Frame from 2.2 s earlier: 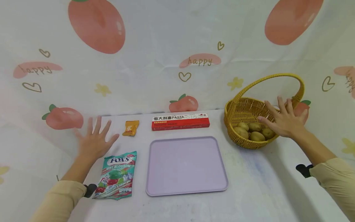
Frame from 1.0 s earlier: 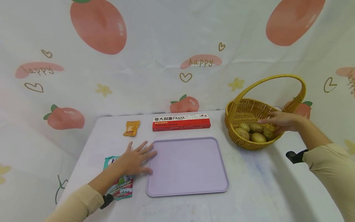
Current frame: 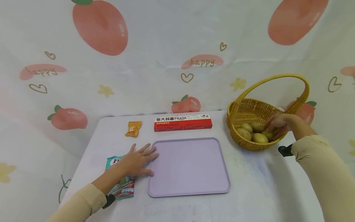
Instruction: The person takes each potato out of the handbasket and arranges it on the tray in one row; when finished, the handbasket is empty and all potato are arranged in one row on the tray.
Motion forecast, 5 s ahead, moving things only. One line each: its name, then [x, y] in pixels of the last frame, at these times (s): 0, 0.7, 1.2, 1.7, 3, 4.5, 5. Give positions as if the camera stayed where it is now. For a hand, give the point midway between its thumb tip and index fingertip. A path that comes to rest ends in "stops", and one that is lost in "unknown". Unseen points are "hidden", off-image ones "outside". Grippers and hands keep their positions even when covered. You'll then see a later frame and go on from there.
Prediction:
small yellow potato: [268, 134] [266, 129] [257, 126] [222, 134] [160, 146] stops
right hand: [266, 130] [266, 126] [257, 123] [220, 133] [158, 145] [257, 132] [256, 136]

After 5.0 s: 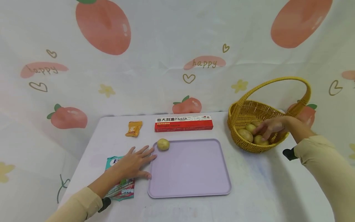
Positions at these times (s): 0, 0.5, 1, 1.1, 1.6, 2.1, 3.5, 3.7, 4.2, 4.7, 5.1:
plump yellow potato: [261, 141] [259, 141] [260, 139] [260, 138] [252, 131] [225, 134] [177, 144] stops
right hand: [257, 137] [259, 139] [259, 138] [258, 136] [250, 127] [223, 132] [175, 141] [175, 141] [199, 138] [241, 125] [255, 114]

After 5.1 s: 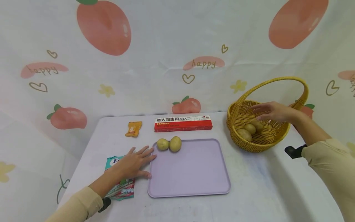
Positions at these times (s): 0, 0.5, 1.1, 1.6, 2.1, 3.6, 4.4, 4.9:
darker brown potato: [257, 126] [257, 126] [256, 125] [259, 126] [256, 129] [189, 143] stops
right hand: [254, 113] [259, 116] [256, 123] [259, 124] [256, 127] [187, 144] [231, 134] [248, 126]

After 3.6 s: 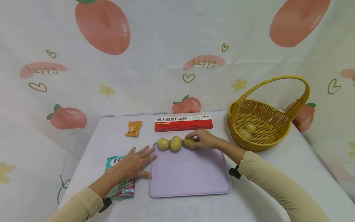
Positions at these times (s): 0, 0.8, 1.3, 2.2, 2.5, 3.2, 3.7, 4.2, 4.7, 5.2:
small yellow potato: [250, 128] [250, 128] [250, 128] [250, 128] [252, 128] [249, 126] [220, 137] [205, 141] [201, 142] [201, 142]
right hand: [187, 143] [232, 134] [249, 125] [248, 128] [251, 127] [247, 124] [218, 137] [203, 141] [200, 140] [217, 135]

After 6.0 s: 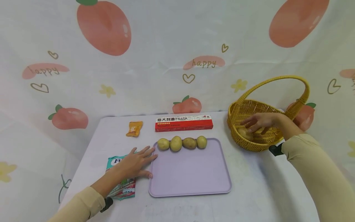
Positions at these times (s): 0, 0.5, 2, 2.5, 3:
large oval tan potato: [245, 134] [244, 134] [229, 137] [216, 139] [212, 141]
right hand: [244, 128] [242, 132] [226, 135] [214, 138] [212, 138]

